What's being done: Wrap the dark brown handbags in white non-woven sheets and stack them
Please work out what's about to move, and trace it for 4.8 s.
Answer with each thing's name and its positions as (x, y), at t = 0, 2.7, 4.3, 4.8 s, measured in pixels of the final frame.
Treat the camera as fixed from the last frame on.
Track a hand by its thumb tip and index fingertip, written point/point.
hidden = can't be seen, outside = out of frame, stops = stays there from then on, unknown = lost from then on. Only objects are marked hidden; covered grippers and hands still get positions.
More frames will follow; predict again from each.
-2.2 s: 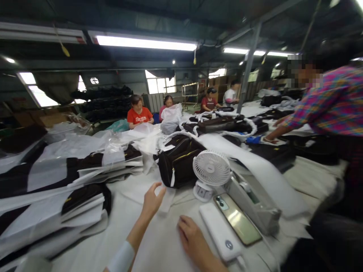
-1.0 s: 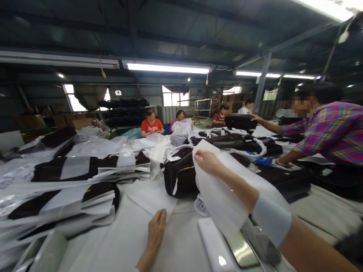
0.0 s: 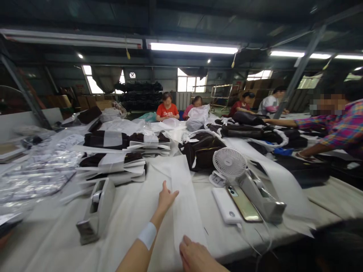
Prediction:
dark brown handbag with gold clasp: (202, 152) (183, 206) (176, 227) (174, 205)
long white non-woven strip: (186, 206) outside stops
left hand: (175, 185)/(164, 181) (144, 188)/(152, 190) outside/(148, 269) (153, 213)/(144, 207)
right hand: (189, 259)/(182, 254) (174, 216)/(168, 206) (212, 206)/(207, 206) (201, 201)/(202, 192)

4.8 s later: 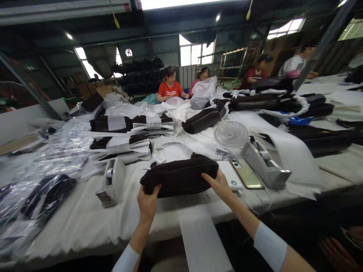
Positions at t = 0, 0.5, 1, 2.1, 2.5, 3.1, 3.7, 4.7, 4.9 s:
dark brown handbag with gold clasp: (179, 177) (182, 183) (178, 184) (179, 186) (173, 190) (177, 181) (178, 181) (180, 179) (182, 179)
left hand: (159, 183)/(152, 179) (160, 198)/(157, 194) (169, 201)/(161, 187) unknown
right hand: (204, 172)/(206, 164) (204, 179)/(216, 171) (194, 183)/(194, 174) (200, 191)/(196, 189) (196, 189)/(192, 189) (190, 178)/(190, 178) (194, 187)/(190, 189) (179, 184)/(174, 170) (179, 191)/(174, 172)

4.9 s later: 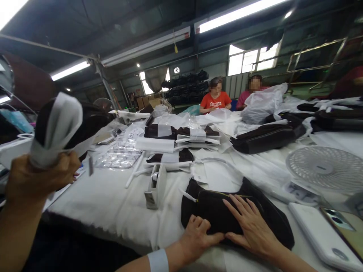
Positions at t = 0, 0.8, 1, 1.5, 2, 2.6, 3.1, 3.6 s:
long white non-woven strip: (241, 261) (241, 261) (241, 261) (241, 261) (241, 261) outside outside outside
left hand: (216, 237)/(224, 233) (212, 239)/(222, 235) (210, 244)/(221, 236) (236, 246)/(246, 227) (237, 247)/(241, 221) (238, 257)/(247, 229) (231, 238)/(246, 222) (232, 240)/(247, 229)
right hand: (228, 229)/(223, 200) (228, 230)/(224, 201) (226, 231)/(223, 201) (228, 229)/(224, 201) (231, 234)/(226, 202) outside outside outside

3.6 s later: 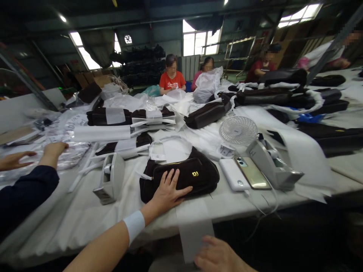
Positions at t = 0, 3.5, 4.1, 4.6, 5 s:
right hand: (201, 270)/(193, 256) (212, 155)/(204, 154) (182, 146)/(183, 149) (184, 153)/(184, 151) (187, 154)/(186, 143)

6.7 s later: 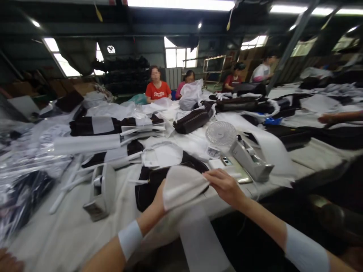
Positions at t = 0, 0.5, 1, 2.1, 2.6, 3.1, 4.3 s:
dark brown handbag with gold clasp: (162, 184) (181, 173) (174, 179) (176, 178) (176, 179) (176, 180) (180, 180)
long white non-woven strip: (200, 238) (200, 238) (200, 238) (200, 238) (200, 238) (200, 238) (164, 149)
folded white padding sheet: (183, 186) (164, 204) (187, 204) (198, 189) (198, 189) (198, 189) hidden
left hand: (180, 189)/(178, 182) (184, 191)/(181, 179) (178, 196)/(186, 185) (185, 196)/(191, 185) unknown
right hand: (206, 179)/(198, 177) (185, 193)/(182, 194) (192, 199)/(186, 199) (171, 147)/(169, 146) (164, 140)/(163, 142) (169, 161)/(175, 164) (172, 162)/(173, 167)

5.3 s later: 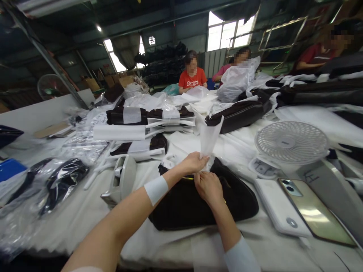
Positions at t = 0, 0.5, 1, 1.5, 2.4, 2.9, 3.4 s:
dark brown handbag with gold clasp: (201, 200) (200, 197) (200, 200) (196, 198) (194, 198) (194, 195) (195, 193)
long white non-woven strip: (209, 142) (218, 215) (206, 216) (208, 231) (204, 232) (205, 227) (204, 222)
left hand: (209, 161)/(207, 162) (202, 203)/(206, 189) (206, 228)/(214, 216) (200, 227)/(208, 219) (201, 244)/(196, 232) (198, 215)/(200, 199) (194, 215)/(199, 201)
right hand: (198, 175)/(198, 180) (216, 170)/(210, 166) (218, 166)/(202, 183) (223, 225)/(203, 210) (208, 228)/(195, 201) (209, 217)/(196, 195) (213, 216)/(200, 197)

